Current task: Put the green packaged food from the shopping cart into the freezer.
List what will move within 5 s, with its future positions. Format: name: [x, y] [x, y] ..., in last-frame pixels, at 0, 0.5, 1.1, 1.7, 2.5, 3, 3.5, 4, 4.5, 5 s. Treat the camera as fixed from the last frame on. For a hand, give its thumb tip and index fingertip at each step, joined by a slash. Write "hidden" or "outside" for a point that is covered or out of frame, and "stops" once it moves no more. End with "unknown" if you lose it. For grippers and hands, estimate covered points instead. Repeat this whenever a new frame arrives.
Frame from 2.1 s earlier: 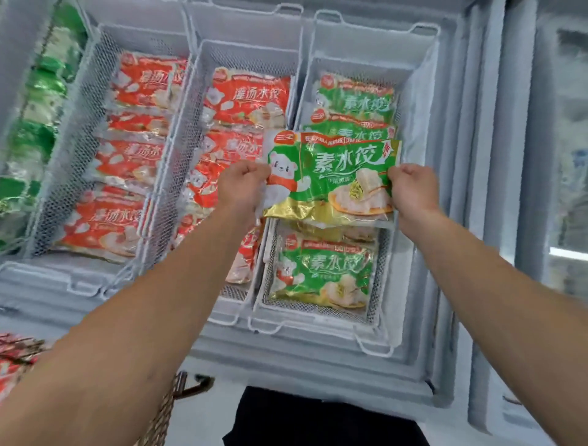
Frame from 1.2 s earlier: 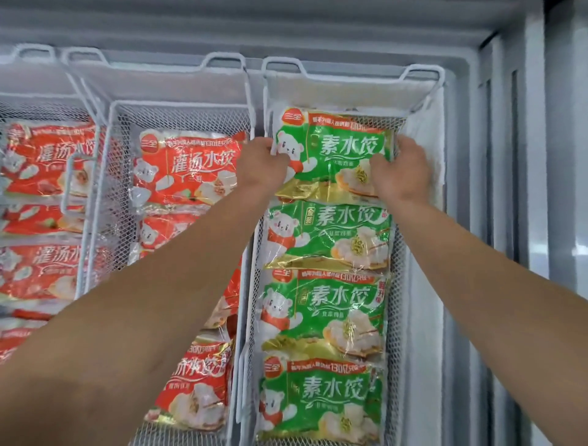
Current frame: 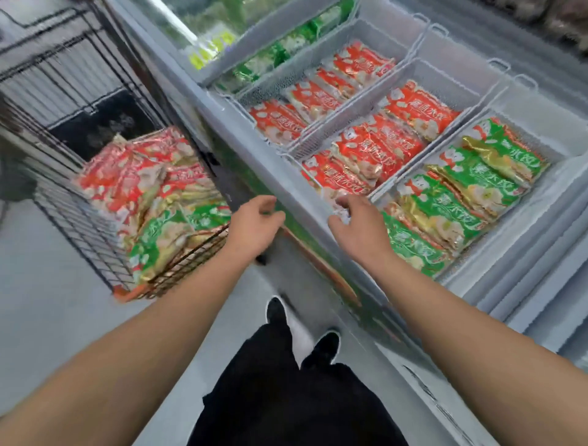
green dumpling bag: [161, 239] [161, 239] [161, 239] [163, 243] [188, 230] [155, 227] [216, 227] [349, 233] [410, 215] [390, 252]
left hand: [287, 214]/[277, 203] [116, 253]/[113, 245] [102, 243]/[103, 243] [120, 244]/[116, 245] [142, 244]/[144, 243] [89, 241]/[80, 242] [131, 227]/[121, 226] [296, 211]/[293, 207] [385, 172]/[388, 164] [376, 202]/[378, 208]
right hand: [333, 217]/[336, 204] [170, 236]/[179, 221] [153, 218]/[164, 211] [168, 218]/[173, 218] [196, 201]/[199, 201] [172, 194]/[167, 194] [252, 220]/[248, 221] [414, 248]/[413, 249] [464, 232]/[463, 232] [434, 260]/[432, 257]

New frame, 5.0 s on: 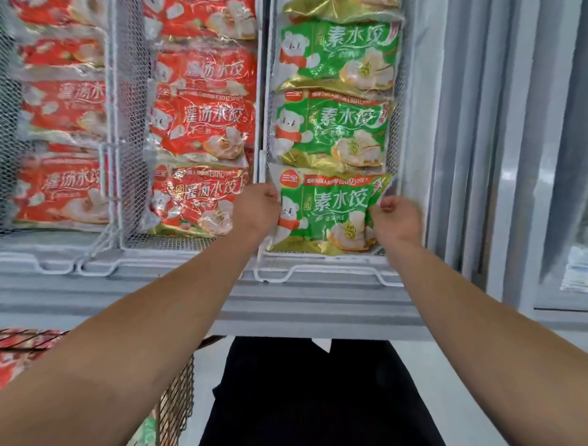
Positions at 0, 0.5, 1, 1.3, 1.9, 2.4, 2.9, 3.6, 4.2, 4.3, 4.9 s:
green dumpling bag: [126, 352] [126, 352] [126, 352] [126, 352] [126, 352] [131, 367] [100, 405] outside outside outside outside
left hand: [271, 204]/[279, 204] [283, 219]/[270, 196] [156, 419]/[143, 390] outside outside [120, 421]/[125, 414] outside outside outside outside outside
right hand: [375, 209]/[371, 209] [366, 220]/[378, 196] [217, 365]/[207, 331] outside outside/[87, 441] [104, 407]/[102, 387] [56, 421]/[33, 439] outside outside outside [124, 438]/outside

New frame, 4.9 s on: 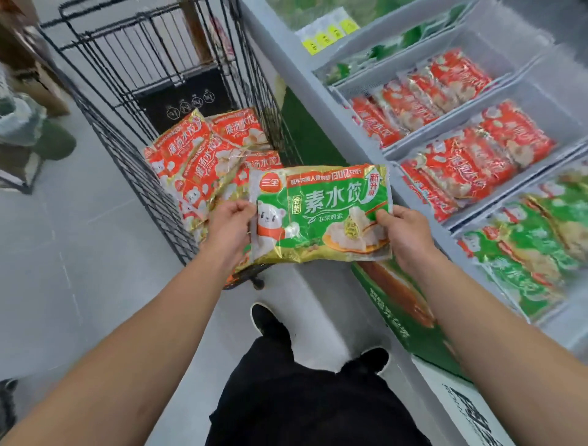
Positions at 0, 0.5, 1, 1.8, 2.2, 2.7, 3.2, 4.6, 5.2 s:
green dumpling bag: [320, 213] [500, 244] [577, 237] [565, 240] [562, 248] stops
green dumpling bag: [237, 243] [237, 243] [237, 243] [237, 243] [237, 243] [237, 243] [237, 243] [232, 229] [224, 172]
left hand: [253, 211]/[257, 213] [440, 212]/[449, 216] [545, 189]/[549, 192] [538, 207]/[534, 209] [556, 209]/[539, 197] [444, 229]/[428, 211] [237, 255]/[223, 243] [217, 214]/[209, 181] [215, 183]/[220, 180]
right hand: [377, 214]/[367, 214] [572, 268]/[580, 277] outside [585, 265]/outside outside [483, 254]/[484, 229] [292, 249]/[295, 226] [238, 219]/[238, 220] [232, 149]/[244, 113]

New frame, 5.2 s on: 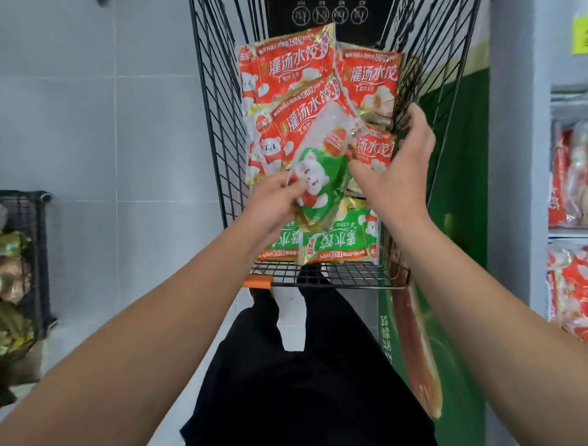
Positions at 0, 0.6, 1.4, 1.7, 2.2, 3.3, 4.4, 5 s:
green dumpling bag: [323, 170] [313, 217] [319, 252] [350, 326] outside outside outside outside
left hand: [306, 187]/[314, 185] [275, 209]/[278, 206] [256, 248]/[258, 250] [277, 309]/[285, 310] outside outside outside [503, 428]/[488, 381]
right hand: [355, 160]/[403, 112] [356, 212]/[346, 212] [402, 250]/[388, 259] [444, 346]/[426, 344] outside outside outside outside/[568, 429]

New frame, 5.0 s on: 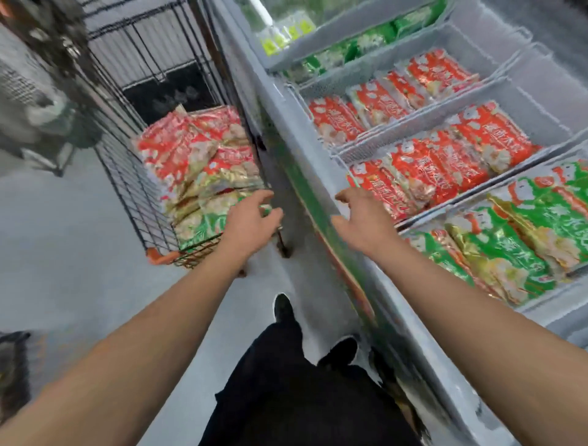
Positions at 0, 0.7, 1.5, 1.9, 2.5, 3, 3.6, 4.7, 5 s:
green dumpling bag: [225, 207] [225, 207] [222, 212] [209, 198] [195, 177] [179, 170] [201, 171] [471, 178] [502, 166]
left hand: [283, 210]/[275, 198] [146, 217]/[145, 212] [211, 224]/[209, 229] [198, 203]/[190, 204] [174, 177]/[173, 179] [149, 176]/[139, 173] [137, 174]/[146, 174] [429, 130]/[430, 139] [469, 114]/[469, 121]
right hand: [335, 220]/[338, 202] [198, 203]/[205, 191] [216, 201]/[217, 197] [206, 184]/[189, 169] [203, 166]/[207, 163] [184, 151]/[188, 159] [220, 153]/[217, 155] [535, 199]/[540, 215] [568, 180]/[560, 190]

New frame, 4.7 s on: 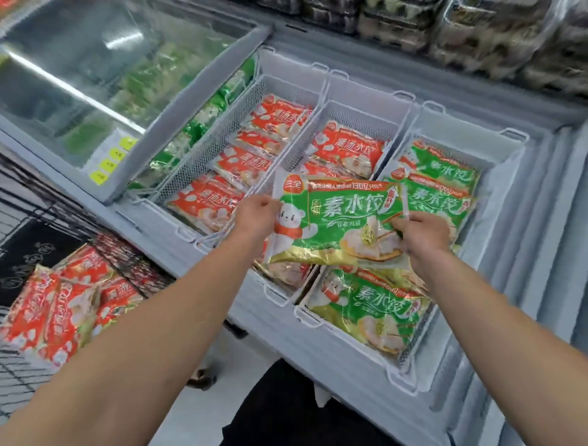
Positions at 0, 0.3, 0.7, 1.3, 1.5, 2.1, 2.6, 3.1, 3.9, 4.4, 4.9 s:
green dumpling bag: [338, 221] [360, 189] [421, 170] [440, 158] [444, 162] [444, 162] hidden hidden hidden hidden hidden
green dumpling bag: [122, 397] [122, 397] [122, 397] [122, 397] [122, 397] [122, 397] [122, 397] [122, 397] [131, 376] [72, 381] [28, 368]
left hand: [277, 204]/[280, 216] [309, 163]/[311, 171] [382, 147]/[385, 148] [414, 150]/[411, 137] [397, 157]/[392, 144] [249, 285]/[239, 262] [72, 422]/[63, 399] outside/[27, 440] [103, 389]/[93, 391] [73, 395]/[60, 361] outside
right hand: [391, 222]/[404, 229] [408, 186]/[409, 195] [465, 169]/[464, 176] [458, 170]/[478, 160] [432, 178]/[446, 165] [301, 285]/[309, 254] [126, 383]/[130, 350] [90, 393]/[103, 366] [151, 355]/[153, 350] [90, 378]/[77, 382] [28, 333]/[61, 296]

